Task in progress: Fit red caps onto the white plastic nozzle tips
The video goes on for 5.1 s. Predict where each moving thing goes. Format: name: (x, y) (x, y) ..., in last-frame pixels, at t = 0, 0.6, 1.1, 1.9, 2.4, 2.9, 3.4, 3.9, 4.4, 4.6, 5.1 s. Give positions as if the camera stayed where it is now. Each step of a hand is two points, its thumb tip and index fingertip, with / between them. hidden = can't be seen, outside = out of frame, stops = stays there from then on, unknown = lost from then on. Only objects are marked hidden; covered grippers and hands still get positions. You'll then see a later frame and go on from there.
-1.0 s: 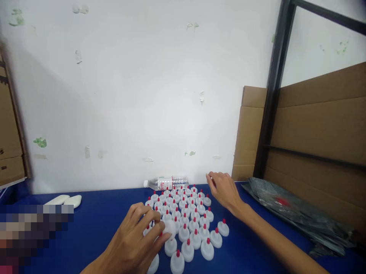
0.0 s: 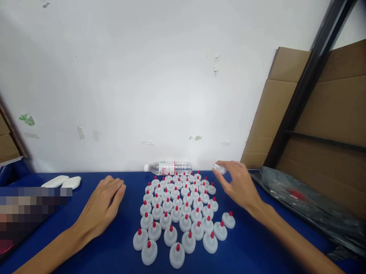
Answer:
white plastic nozzle tip: (220, 169) (221, 181) (223, 191) (221, 186) (218, 184) (220, 186) (220, 185) (217, 182) (218, 183) (218, 181) (215, 180)
small red cap: (141, 208) (129, 207) (130, 206) (131, 205) (130, 198) (133, 200) (135, 202) (133, 201) (133, 202) (136, 200) (130, 197)
left hand: (127, 184)/(119, 199) (134, 198)/(135, 196) unknown
right hand: (217, 170)/(216, 165) (216, 173)/(215, 172) (216, 177)/(218, 180) (216, 175)/(220, 177) (214, 175)/(216, 172) (215, 175)/(220, 179) (215, 174)/(221, 182) (217, 174)/(217, 173) (215, 179)/(214, 177) stops

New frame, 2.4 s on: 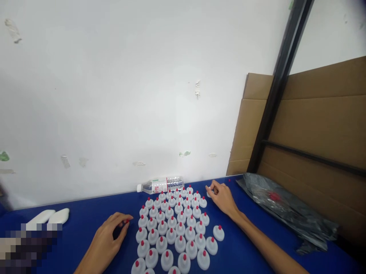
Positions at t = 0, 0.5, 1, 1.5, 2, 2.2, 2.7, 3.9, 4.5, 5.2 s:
right hand: (206, 187)/(208, 183) (207, 187)/(211, 189) (206, 187)/(212, 194) (208, 187)/(208, 185) (207, 191)/(206, 189) (207, 191)/(205, 188) (206, 192)/(207, 190) (205, 196)/(201, 187) stops

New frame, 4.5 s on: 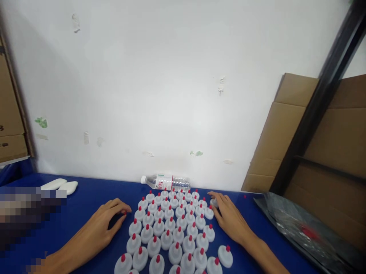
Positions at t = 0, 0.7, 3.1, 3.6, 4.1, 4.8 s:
white plastic nozzle tip: (225, 256) (225, 256) (154, 248) (153, 250) (196, 226) (233, 205)
small red cap: (228, 248) (228, 248) (141, 244) hidden hidden hidden
left hand: (127, 215)/(131, 213) (125, 215)/(131, 213) (128, 243)/(132, 230) unknown
right hand: (212, 205)/(207, 195) (212, 205)/(207, 196) (138, 259)/(150, 234) (134, 251)/(141, 256) (149, 246)/(146, 250) (229, 205)/(232, 202)

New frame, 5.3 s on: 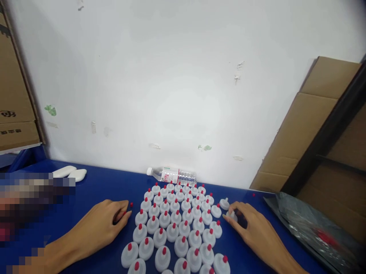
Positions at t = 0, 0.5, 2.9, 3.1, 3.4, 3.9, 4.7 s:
white plastic nozzle tip: (216, 211) (216, 211) hidden (232, 211) (229, 204) (222, 213) (222, 213)
small red cap: (218, 205) (218, 205) hidden hidden (124, 193) (128, 197) (127, 203)
right hand: (226, 214)/(230, 215) (231, 210)/(229, 207) unknown

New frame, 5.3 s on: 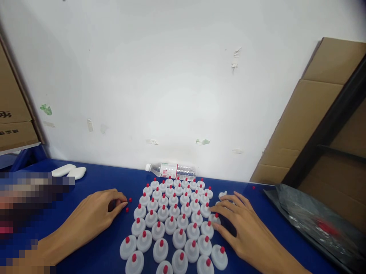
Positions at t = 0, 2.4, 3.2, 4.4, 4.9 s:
white plastic nozzle tip: (214, 221) (209, 243) (220, 224) stops
small red cap: (217, 215) hidden hidden (126, 202) (129, 203)
left hand: (127, 201)/(126, 206) (113, 209)/(104, 232) unknown
right hand: (214, 222)/(209, 210) (213, 235)/(208, 223) (219, 213)/(219, 215) (218, 209)/(213, 204) (214, 209)/(208, 195)

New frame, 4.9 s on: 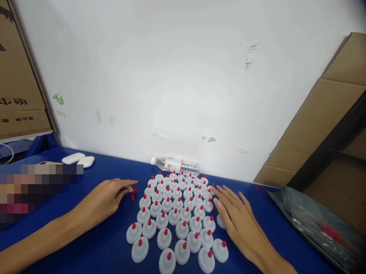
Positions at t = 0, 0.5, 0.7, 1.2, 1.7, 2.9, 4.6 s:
white plastic nozzle tip: (212, 190) (216, 188) (223, 195) (217, 189) (211, 183) (214, 191) (210, 190)
small red cap: (213, 185) (217, 183) (224, 185) hidden hidden (123, 192) (124, 199)
right hand: (216, 204)/(211, 191) (217, 197)/(212, 186) (222, 198)/(220, 191) unknown

